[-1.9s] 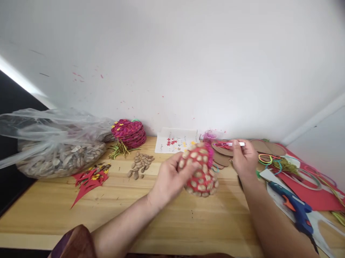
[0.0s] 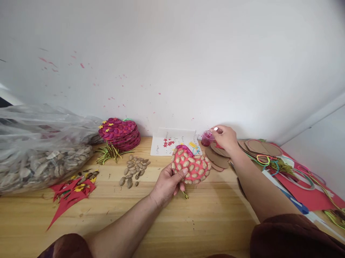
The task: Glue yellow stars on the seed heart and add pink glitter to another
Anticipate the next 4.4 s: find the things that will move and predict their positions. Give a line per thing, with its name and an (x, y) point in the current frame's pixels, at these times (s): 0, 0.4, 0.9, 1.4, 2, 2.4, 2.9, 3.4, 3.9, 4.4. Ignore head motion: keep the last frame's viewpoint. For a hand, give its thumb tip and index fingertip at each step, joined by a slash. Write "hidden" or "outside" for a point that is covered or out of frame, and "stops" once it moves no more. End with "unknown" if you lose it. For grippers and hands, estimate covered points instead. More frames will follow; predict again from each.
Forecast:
red seed-covered heart: (191, 165) (189, 165) (191, 169) stops
white brush with pink tip: (212, 132) (224, 136) (217, 159) (213, 161) (213, 164) (214, 165) (212, 166) stops
left hand: (190, 168)/(182, 172) (188, 169)/(180, 175) (191, 174)/(183, 179) (192, 176)/(186, 178) (191, 178)/(189, 178) (192, 178)/(190, 177) (191, 178)/(188, 180) (191, 178)/(189, 178) (191, 178)/(189, 179) (192, 176)/(185, 180)
right hand: (211, 130)/(211, 131) (231, 131)/(227, 132) (221, 159)/(218, 157) (215, 162)/(213, 160) (213, 165)/(212, 163) (213, 166)/(210, 164) (212, 167)/(210, 167) (213, 167)/(211, 165) (210, 168)/(209, 167) (209, 169)/(208, 168)

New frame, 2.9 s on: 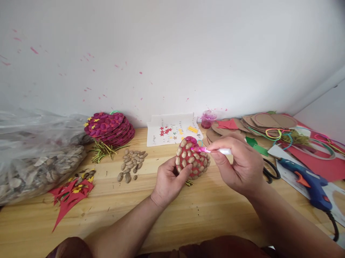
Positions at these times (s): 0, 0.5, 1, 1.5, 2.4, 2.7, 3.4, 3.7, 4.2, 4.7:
left hand: (191, 166)/(189, 168) (191, 165)/(190, 165) (191, 166)/(190, 166) (191, 163)/(185, 168) (189, 161)/(181, 167) (188, 161)/(181, 167) (189, 161)/(182, 166) (189, 161)/(181, 167) (192, 164)/(182, 172) (191, 163)/(183, 170)
right hand: (212, 152)/(209, 152) (213, 151)/(210, 150) (209, 153)/(208, 152) (208, 154)/(207, 153) (213, 148)/(210, 147) (214, 146)/(212, 145) (213, 148)/(210, 148) (214, 148)/(211, 149) (216, 147)/(214, 146) (218, 146)/(215, 146)

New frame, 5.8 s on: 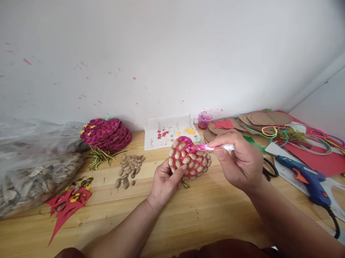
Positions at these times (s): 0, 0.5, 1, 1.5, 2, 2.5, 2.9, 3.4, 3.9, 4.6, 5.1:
white brush with pink tip: (212, 148) (214, 147) (214, 148) (213, 148) (210, 151) (207, 154) (205, 156) (204, 156) (206, 152) (207, 150) (209, 147)
left hand: (187, 165)/(179, 173) (186, 166)/(180, 172) (186, 164)/(180, 171) (187, 166)/(182, 171) (189, 166)/(185, 171) (187, 166)/(186, 168) (186, 166)/(186, 166) (187, 166)/(186, 167) (186, 166)/(187, 165) (188, 165)/(186, 167) (188, 165)/(184, 171)
right hand: (214, 149)/(212, 148) (215, 148)/(212, 147) (217, 148)/(213, 148) (215, 149)/(211, 148) (211, 153)/(207, 152) (207, 156)/(203, 155) (204, 157)/(201, 158) (203, 157)/(200, 157) (206, 155)/(203, 153) (208, 150)/(206, 150) (211, 148)/(207, 147)

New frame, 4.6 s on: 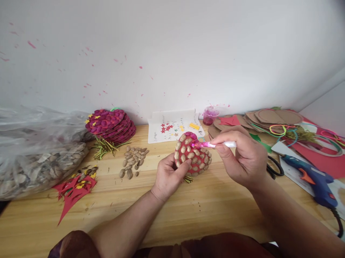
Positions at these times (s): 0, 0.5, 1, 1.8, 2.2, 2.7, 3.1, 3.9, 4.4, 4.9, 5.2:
left hand: (193, 159)/(191, 161) (193, 159)/(188, 165) (193, 159)/(190, 162) (191, 158)/(183, 166) (190, 158)/(183, 165) stops

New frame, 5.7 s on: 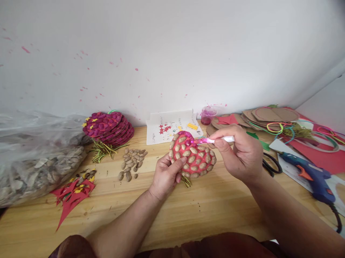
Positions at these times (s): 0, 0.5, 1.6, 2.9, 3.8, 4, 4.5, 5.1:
right hand: (216, 141)/(212, 141) (213, 144)/(211, 143) (211, 145)/(208, 145) (213, 143)/(211, 142) (210, 146)/(207, 147) stops

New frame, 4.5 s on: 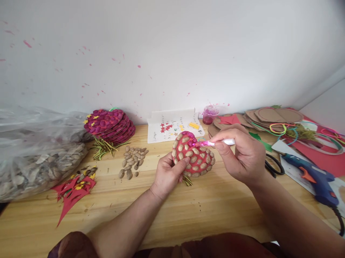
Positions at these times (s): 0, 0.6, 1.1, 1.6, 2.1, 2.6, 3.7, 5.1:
white brush with pink tip: (214, 143) (214, 144) (215, 139) (215, 142) (239, 110) (212, 108) (220, 108) (212, 149)
left hand: (191, 157)/(182, 164) (193, 158)/(185, 167) (192, 159)/(184, 167) (192, 159)/(183, 167) (187, 153)/(180, 160) (189, 155)/(182, 162) (190, 154)/(182, 163) (192, 162)/(190, 168)
right hand: (215, 144)/(212, 143) (214, 145)/(210, 145) (216, 141)/(214, 139) (214, 144)/(211, 142) (241, 106)/(239, 109) (209, 105)/(211, 110) (221, 104)/(222, 108) (211, 151)/(208, 147)

